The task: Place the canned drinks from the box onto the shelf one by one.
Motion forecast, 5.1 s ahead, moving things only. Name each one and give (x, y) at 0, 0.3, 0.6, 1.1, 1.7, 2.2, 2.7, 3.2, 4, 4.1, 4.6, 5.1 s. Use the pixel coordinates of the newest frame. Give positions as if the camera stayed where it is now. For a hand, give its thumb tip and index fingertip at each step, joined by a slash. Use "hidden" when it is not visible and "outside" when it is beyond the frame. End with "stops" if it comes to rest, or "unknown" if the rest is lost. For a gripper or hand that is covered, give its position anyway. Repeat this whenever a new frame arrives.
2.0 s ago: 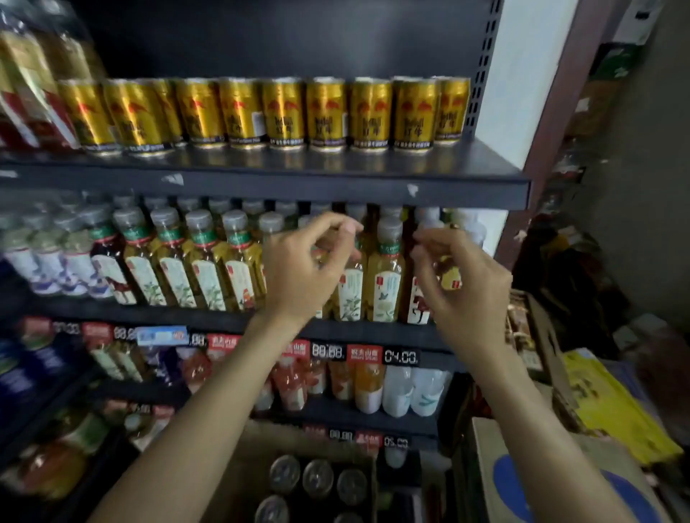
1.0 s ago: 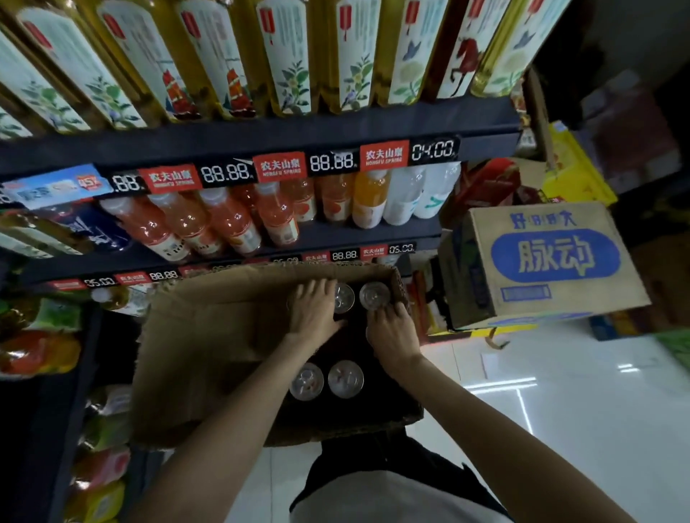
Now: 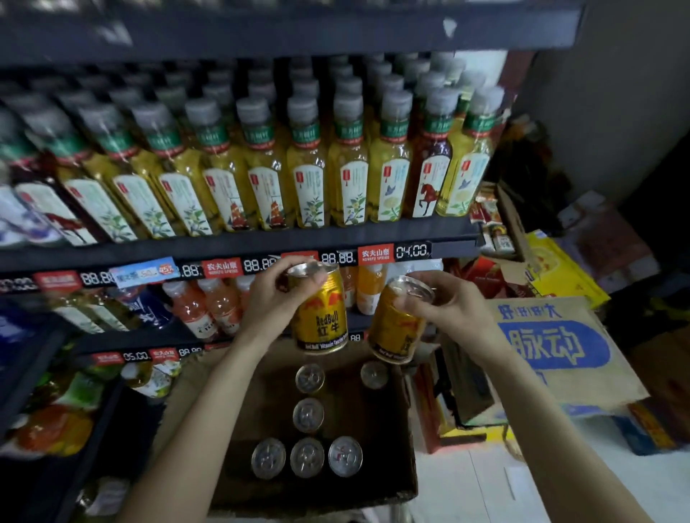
gold Red Bull can: (318, 308) (423, 218) outside outside outside outside outside outside hidden hidden hidden hidden
gold Red Bull can: (398, 320) (501, 258) outside outside outside outside outside outside hidden hidden hidden hidden
gold Red Bull can: (268, 458) (268, 458) (268, 458) (268, 458) (268, 458) (268, 458) (268, 458) (268, 458) (268, 458) (268, 458) (272, 454) (247, 424)
gold Red Bull can: (345, 456) (345, 456) (345, 456) (345, 456) (345, 456) (345, 456) (345, 456) (345, 456) (345, 456) (345, 456) (342, 453) (350, 402)
left hand: (328, 279)/(324, 266) (393, 194)/(376, 169) outside outside outside outside outside outside (284, 399)/(285, 381) (265, 438)/(260, 414) (280, 484)/(274, 432) (262, 434)/(250, 388)
right hand: (395, 301)/(402, 280) (463, 234)/(451, 204) (637, 17)/(567, 23) outside outside outside outside outside (360, 366)/(350, 360) (340, 402)/(331, 394) (338, 477)/(342, 420) (341, 416)/(358, 369)

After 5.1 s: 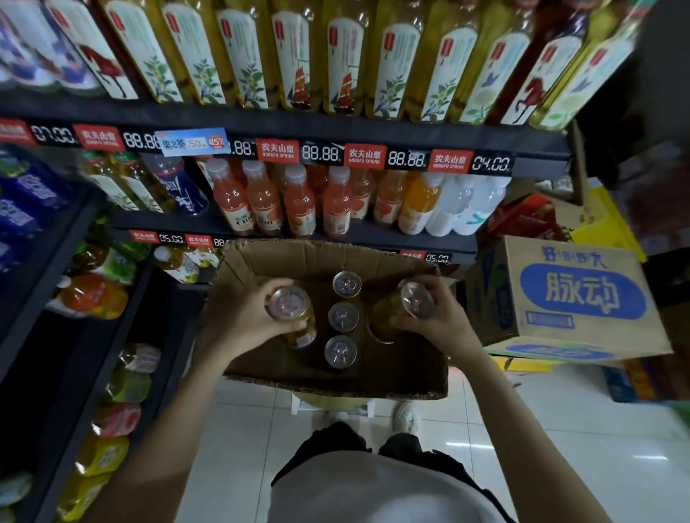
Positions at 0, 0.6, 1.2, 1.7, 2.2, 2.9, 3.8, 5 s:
gold Red Bull can: (293, 315) (277, 45) hidden outside outside outside outside hidden
gold Red Bull can: (401, 310) (471, 88) hidden outside outside outside outside hidden
left hand: (308, 325)/(296, 283) (310, 3)/outside unknown
right hand: (390, 321)/(410, 281) (478, 30)/(470, 13) unknown

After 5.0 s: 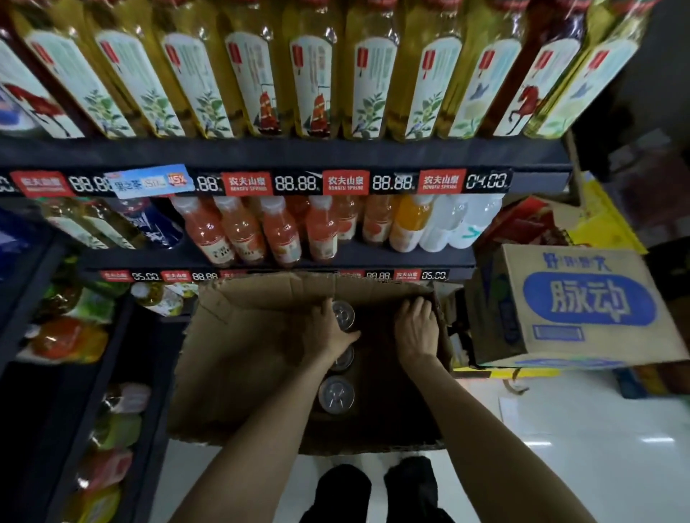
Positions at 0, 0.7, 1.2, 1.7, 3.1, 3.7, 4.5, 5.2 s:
gold Red Bull can: (341, 316) (410, 227) hidden hidden outside outside outside outside
gold Red Bull can: (415, 320) (525, 259) hidden outside hidden hidden hidden hidden
left hand: (360, 330)/(330, 297) (454, 220)/(400, 176) unknown
right hand: (404, 336)/(406, 335) (537, 260)/(540, 201) unknown

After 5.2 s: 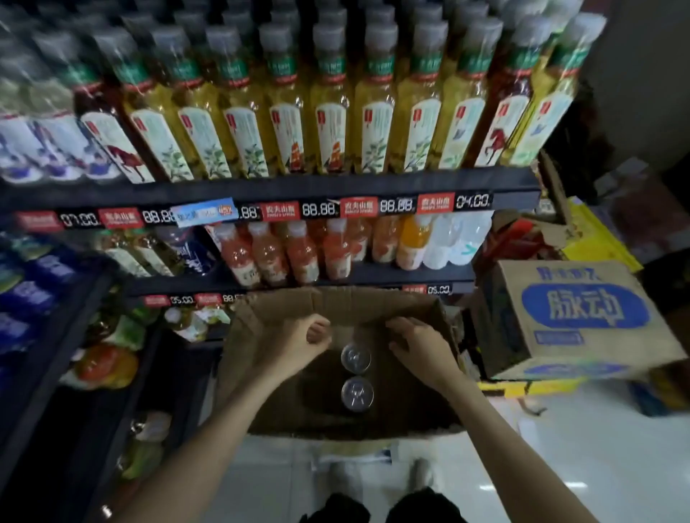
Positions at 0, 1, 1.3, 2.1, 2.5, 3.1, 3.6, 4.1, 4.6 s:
gold Red Bull can: (356, 358) (369, 328) (371, 251) outside outside outside outside outside outside
gold Red Bull can: (357, 394) (295, 354) (272, 267) outside outside outside outside outside outside
left hand: (331, 342)/(332, 329) (311, 341)/(297, 319) (291, 244)/(272, 214) outside outside outside outside outside outside
right hand: (393, 340)/(385, 320) (369, 325)/(388, 299) (370, 233)/(380, 197) outside outside outside outside outside outside

